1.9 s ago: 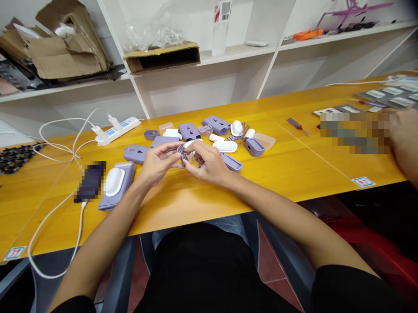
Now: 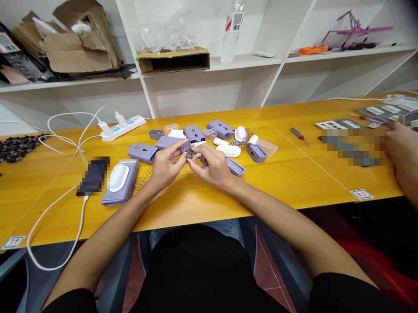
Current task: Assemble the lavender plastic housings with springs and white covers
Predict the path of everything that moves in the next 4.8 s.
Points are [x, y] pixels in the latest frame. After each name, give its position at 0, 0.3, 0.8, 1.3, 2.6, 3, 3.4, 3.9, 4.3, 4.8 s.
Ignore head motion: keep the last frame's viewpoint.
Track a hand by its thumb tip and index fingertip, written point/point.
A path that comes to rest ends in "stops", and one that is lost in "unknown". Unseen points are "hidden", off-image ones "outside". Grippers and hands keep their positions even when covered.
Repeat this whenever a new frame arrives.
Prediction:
left hand: [191, 155]/[190, 141] [191, 154]/[190, 142] [191, 154]/[191, 140] [190, 154]/[190, 141] [188, 161]/[186, 149] [187, 153]/[185, 149] [189, 157]/[186, 152] [188, 153]/[184, 150] [188, 151]/[185, 149] [187, 147]/[188, 146]

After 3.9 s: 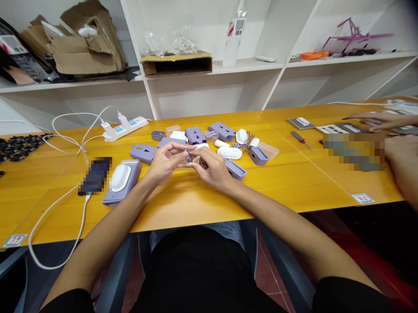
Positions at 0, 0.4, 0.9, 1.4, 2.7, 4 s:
small lavender plastic plate: [189, 157] [188, 159] [186, 157] [184, 160] [181, 153] [187, 153]
metal coil spring: [197, 160] [195, 160] [196, 156] [208, 158] [209, 151] [198, 159]
left hand: [190, 154]/[186, 151] [190, 153]/[187, 150] [189, 149]/[191, 147] [190, 147]/[190, 148] [183, 142]/[185, 143] [191, 154]/[189, 147]
right hand: [190, 163]/[188, 157] [190, 164]/[187, 157] [189, 159]/[191, 154] [204, 141]/[202, 141] [204, 141]/[204, 139] [193, 165]/[192, 161]

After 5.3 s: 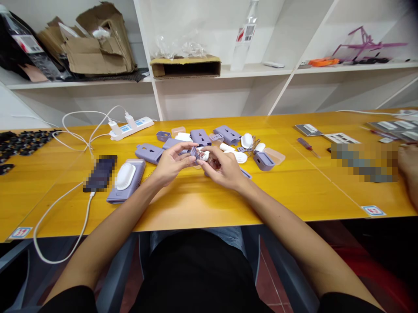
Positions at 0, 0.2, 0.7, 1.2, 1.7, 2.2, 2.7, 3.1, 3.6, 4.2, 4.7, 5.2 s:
right hand: [200, 162]/[200, 153] [200, 163]/[198, 154] [200, 163]/[196, 154] [201, 163]/[196, 154] [200, 164]/[196, 159] [198, 165]/[196, 159] [196, 166]/[196, 161] [195, 165]/[195, 159] [194, 166]/[194, 158] stops

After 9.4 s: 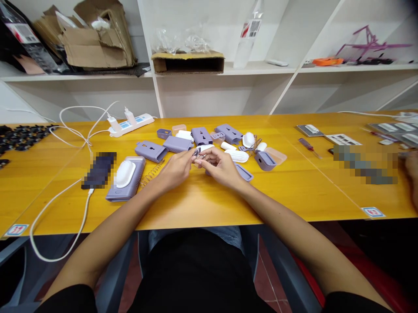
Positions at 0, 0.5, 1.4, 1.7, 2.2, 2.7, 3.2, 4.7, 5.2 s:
left hand: [194, 158]/[199, 159] [194, 158]/[201, 154] [193, 157]/[195, 159] [193, 158]/[200, 157] [193, 159]/[201, 157] [193, 159]/[200, 158] [195, 158]/[200, 155] [194, 157]/[197, 154] [195, 157]/[201, 151]

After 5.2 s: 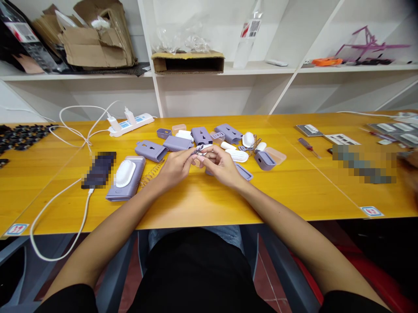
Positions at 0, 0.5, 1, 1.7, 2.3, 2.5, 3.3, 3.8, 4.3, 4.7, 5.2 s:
metal coil spring: [202, 154] [203, 154] [204, 153] [204, 154] [201, 157] [200, 158] [200, 160] [201, 159] [211, 176] [213, 178] [210, 181]
right hand: [198, 157]/[202, 155] [199, 156]/[203, 152] [200, 157]/[201, 152] [203, 159]/[198, 152] [200, 162]/[195, 154] [200, 162]/[195, 155] [197, 163]/[193, 155] [198, 163]/[196, 152] [200, 154]/[200, 154] [201, 152]/[204, 152] [202, 154]/[205, 154]

